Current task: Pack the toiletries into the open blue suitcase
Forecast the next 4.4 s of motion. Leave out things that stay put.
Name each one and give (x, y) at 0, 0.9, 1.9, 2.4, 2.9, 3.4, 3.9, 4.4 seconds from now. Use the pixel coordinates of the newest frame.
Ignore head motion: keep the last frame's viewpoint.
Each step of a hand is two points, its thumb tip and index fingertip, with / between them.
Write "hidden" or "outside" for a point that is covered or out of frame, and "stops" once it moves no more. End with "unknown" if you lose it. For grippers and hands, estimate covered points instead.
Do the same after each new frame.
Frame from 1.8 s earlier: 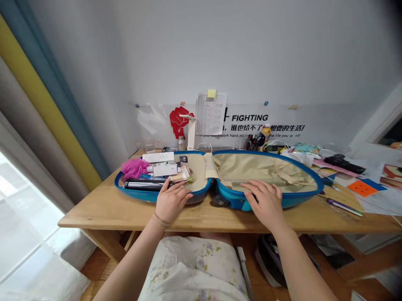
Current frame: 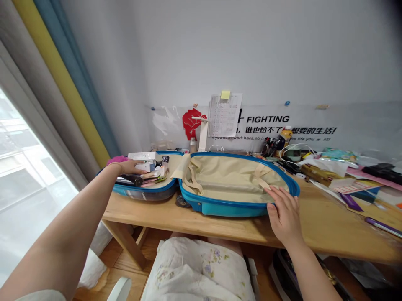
small white box with blue curve: (144, 166) (215, 173) (256, 194) stops
long white box: (142, 156) (142, 156) (142, 156) (142, 156) (142, 156) (142, 156) (147, 156) (151, 152)
left hand: (148, 173)/(143, 164) (212, 181)/(208, 166) (252, 203)/(249, 192) (251, 202)/(249, 190) (252, 196)/(249, 184) (188, 165)/(191, 161) (142, 156)/(145, 151) (144, 154)/(145, 148)

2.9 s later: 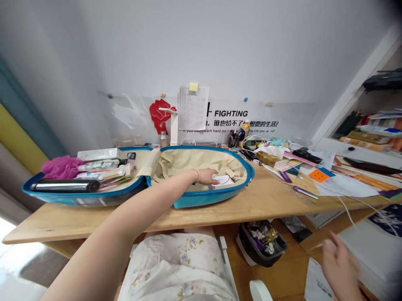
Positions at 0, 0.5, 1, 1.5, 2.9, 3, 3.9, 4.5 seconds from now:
long white box: (99, 155) (99, 155) (105, 153) (110, 148) (198, 181) (197, 181) (196, 182) (199, 163)
left hand: (219, 183)/(217, 172) (157, 160)/(161, 156) (98, 154)/(103, 148) (101, 152)/(103, 144) (189, 189)/(194, 177) (187, 189)/(189, 179) (186, 195)/(187, 178) (192, 177)/(189, 167)
right hand: (312, 226)/(309, 213) (233, 184)/(226, 175) (235, 189)/(228, 179) stops

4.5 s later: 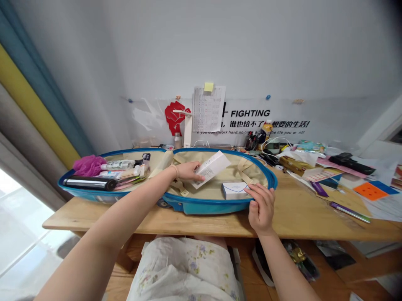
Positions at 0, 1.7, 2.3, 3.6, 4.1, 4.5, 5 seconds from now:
long white box: (210, 169) (199, 191) stops
black cylindrical case: (90, 182) (93, 183) (97, 177) (205, 196) (201, 196) stops
pack of cotton swabs: (139, 171) (139, 171) (139, 171) (139, 171) (139, 171) (156, 173) (185, 177)
left hand: (204, 182)/(201, 171) (105, 173)/(115, 166) (95, 182)/(102, 172) (200, 197)/(205, 189) (196, 180)/(194, 177) (145, 163)/(131, 160) unknown

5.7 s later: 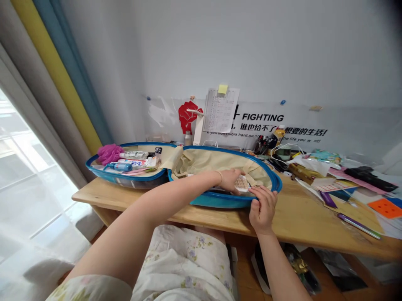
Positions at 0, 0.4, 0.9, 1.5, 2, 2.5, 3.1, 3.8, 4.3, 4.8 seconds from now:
small clear bottle: (134, 155) (134, 155) (134, 155) (138, 154) (203, 149) (205, 171) (201, 170) stops
small white bottle: hidden hidden hidden hidden hidden (136, 154) (136, 154) (142, 154) (142, 154) (168, 131)
left hand: (239, 195)/(242, 173) (244, 199)/(245, 180) (196, 158)/(199, 153) (133, 157)/(138, 154) (199, 157)/(202, 148) (201, 177)/(204, 173) (192, 150)/(196, 147) (136, 157)/(139, 153) (137, 156)/(140, 152) (163, 139)/(165, 131)

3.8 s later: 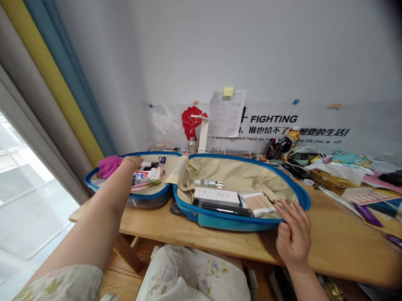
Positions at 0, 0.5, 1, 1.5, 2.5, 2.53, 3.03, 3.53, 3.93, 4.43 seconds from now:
small white bottle: (144, 165) (144, 164) (171, 140) (220, 173) (215, 179) (215, 179) (210, 178) stops
small blue bottle: (119, 183) (119, 183) (119, 183) (119, 183) (119, 183) (119, 183) (119, 183) (124, 183) (140, 160) (244, 179)
left hand: (138, 168)/(142, 163) (139, 167)/(143, 162) (166, 148)/(169, 139) (212, 178)/(215, 169) (206, 183)/(212, 178) (207, 182)/(213, 177) (144, 168)/(149, 161) (116, 187)/(127, 176) (140, 166)/(141, 156) (237, 184)/(237, 178)

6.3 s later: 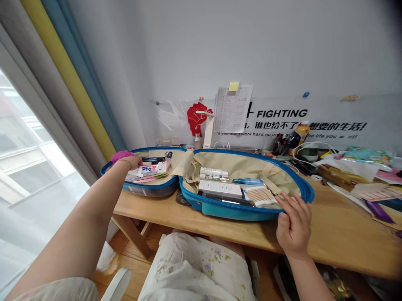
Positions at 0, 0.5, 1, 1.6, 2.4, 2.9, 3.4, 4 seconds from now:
toothpaste tube: (146, 169) (144, 170) (144, 166) (206, 148) (250, 177) (247, 176) stops
left hand: (138, 169)/(141, 167) (136, 176)/(141, 169) (136, 167)/(140, 163) (194, 151)/(194, 145) (240, 174)/(241, 174) (189, 139)/(191, 139) (138, 164)/(141, 161) (146, 167)/(148, 164)

